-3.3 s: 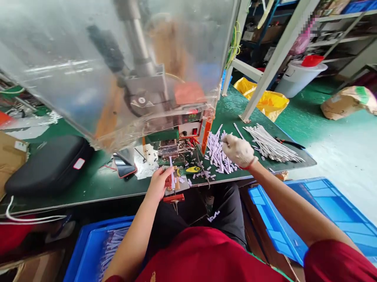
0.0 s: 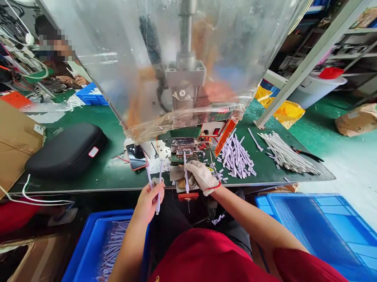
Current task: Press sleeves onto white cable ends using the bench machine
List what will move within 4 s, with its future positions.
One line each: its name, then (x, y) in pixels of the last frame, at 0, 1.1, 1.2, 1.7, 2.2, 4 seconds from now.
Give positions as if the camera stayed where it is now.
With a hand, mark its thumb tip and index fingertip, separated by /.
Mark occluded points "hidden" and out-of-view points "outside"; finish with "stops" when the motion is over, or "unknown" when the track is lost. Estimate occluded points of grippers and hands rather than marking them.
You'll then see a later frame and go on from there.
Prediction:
blue plastic tray: (315, 233) (315, 233) (315, 233) (315, 233) (315, 233) (352, 269)
bunch of pale sleeved cables: (151, 182) (167, 186) (138, 185) (176, 162) (196, 196) (232, 211)
pale sleeved cable: (160, 186) (183, 188) (155, 182) hidden hidden hidden
left hand: (162, 182)/(163, 186) (176, 193)/(169, 199) (163, 188)/(160, 192) (190, 169)/(184, 172) (200, 208)/(193, 210) (244, 220)/(232, 229)
right hand: (183, 164)/(187, 169) (203, 164)/(205, 173) (240, 153)/(233, 163) (220, 201)/(217, 201) (225, 199)/(210, 194) outside

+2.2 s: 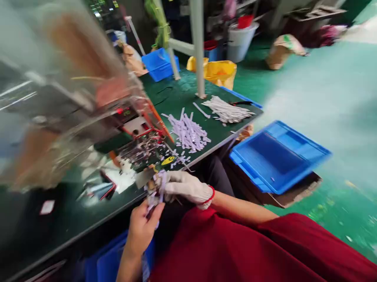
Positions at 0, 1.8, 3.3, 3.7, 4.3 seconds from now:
blue plastic tray: (279, 157) (291, 168) (273, 161) (273, 161) hidden
blue plastic tray with grid bottom: (243, 97) (243, 97) hidden (307, 138) (268, 157)
bunch of pale sleeved cables: (154, 196) (203, 182) hidden hidden (194, 187)
left hand: (159, 205)/(157, 209) (212, 184)/(209, 195) unknown
right hand: (163, 189)/(158, 189) (327, 159)/(320, 157) unknown

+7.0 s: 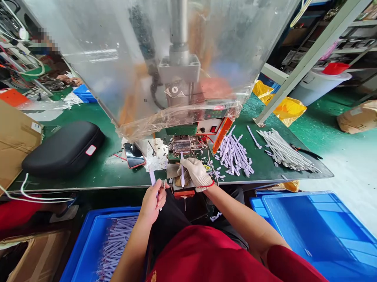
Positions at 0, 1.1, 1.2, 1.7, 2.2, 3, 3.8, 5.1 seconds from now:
bunch of pale sleeved cables: (153, 179) (170, 162) (169, 163) (146, 176) (150, 177) (144, 184) (161, 162) (148, 183)
pale sleeved cable: (182, 170) (181, 169) (181, 169) (160, 182) (164, 182) (163, 193) hidden hidden
pale sleeved cable: hidden hidden (241, 149) (185, 168) (184, 170) (187, 168) (172, 171) (163, 187)
left hand: (162, 179)/(168, 186) (185, 164)/(184, 171) (183, 165)/(182, 173) (162, 176)/(163, 185) (166, 177)/(167, 185) (159, 197)/(156, 201) (174, 166)/(173, 173) (164, 184)/(164, 192)

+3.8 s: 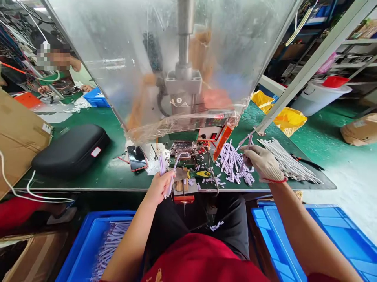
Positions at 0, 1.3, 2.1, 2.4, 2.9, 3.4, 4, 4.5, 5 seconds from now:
bunch of pale sleeved cables: (163, 166) (149, 187) (147, 187) (153, 186) (135, 184) (173, 170) (148, 183) stops
pale sleeved cable: (173, 175) (164, 191) (160, 193) (171, 183) (149, 181) hidden hidden hidden hidden
pale sleeved cable: hidden (188, 180) (182, 176) (182, 175) (183, 174) (182, 175) (160, 182) stops
pale sleeved cable: hidden hidden hidden hidden hidden hidden (189, 178) (181, 175) (184, 175)
left hand: (175, 171)/(174, 178) (165, 188)/(164, 196) (161, 189)/(163, 195) (168, 189)/(162, 201) (152, 197)/(152, 197) (185, 173)/(182, 177) (162, 184)/(164, 189) (162, 187)/(164, 194) (162, 187)/(163, 193)

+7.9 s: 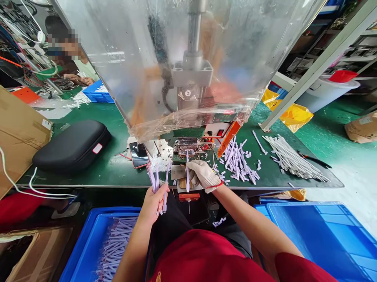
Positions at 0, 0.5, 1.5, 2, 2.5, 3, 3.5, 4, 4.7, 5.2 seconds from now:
bunch of pale sleeved cables: (155, 181) (156, 183) (174, 168) (161, 169) (151, 181) (152, 181) (165, 183) (153, 176) (167, 166) (151, 181)
pale sleeved cable: (187, 172) (188, 172) (189, 171) (173, 170) (163, 184) (164, 186) (181, 184) hidden hidden hidden
pale sleeved cable: hidden hidden hidden (205, 170) (189, 172) (189, 171) (189, 169) (191, 171) (179, 170) (163, 183)
pale sleeved cable: hidden hidden hidden hidden hidden hidden hidden hidden (249, 155) (189, 173)
left hand: (167, 183)/(167, 192) (170, 186)/(168, 198) (187, 171)/(185, 171) (175, 172)/(173, 179) (163, 181)/(164, 188) (165, 182)/(165, 191) (177, 191)/(169, 201) (167, 180)/(165, 180) (180, 170)/(178, 178) (166, 181)/(162, 190)
right hand: (186, 164)/(188, 170) (187, 160)/(190, 168) (244, 155)/(245, 159) (212, 171)/(210, 173) (187, 165)/(189, 173) (187, 162)/(188, 169) (191, 173)/(193, 178) (245, 153)/(242, 152) (246, 152)/(242, 156) (187, 161)/(187, 170)

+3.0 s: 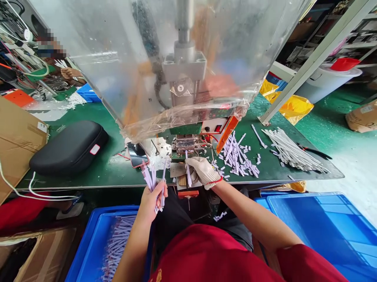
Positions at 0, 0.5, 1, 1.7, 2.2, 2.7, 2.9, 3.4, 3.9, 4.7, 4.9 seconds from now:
bunch of pale sleeved cables: (151, 180) (163, 182) (151, 175) (166, 165) (149, 180) (150, 181) (152, 180) (170, 183) (178, 165) (148, 180) (149, 180)
pale sleeved cable: (163, 184) (180, 182) hidden hidden hidden hidden hidden hidden hidden hidden hidden
pale sleeved cable: (188, 168) (187, 166) (189, 168) (177, 168) (162, 181) (163, 182) (171, 177) hidden hidden hidden hidden
pale sleeved cable: hidden hidden hidden (248, 150) (188, 170) (187, 169) (188, 170) (189, 168) (191, 169) (161, 177) (161, 178)
left hand: (164, 180)/(165, 189) (176, 189)/(168, 199) (165, 179)/(164, 178) (179, 168)/(177, 175) (164, 180)/(161, 188) (164, 183)/(162, 193) (168, 186)/(163, 196) (179, 186)/(175, 189) (191, 169)/(187, 178) (163, 181)/(162, 193) (163, 181)/(163, 191)
right hand: (185, 160)/(186, 167) (189, 170)/(191, 176) (244, 147)/(241, 147) (245, 147)/(241, 150) (185, 158)/(185, 167) (184, 157)/(184, 165) (187, 154)/(189, 162) (220, 160)/(219, 166) (248, 153)/(246, 154) (185, 157)/(187, 163) (184, 156)/(186, 162)

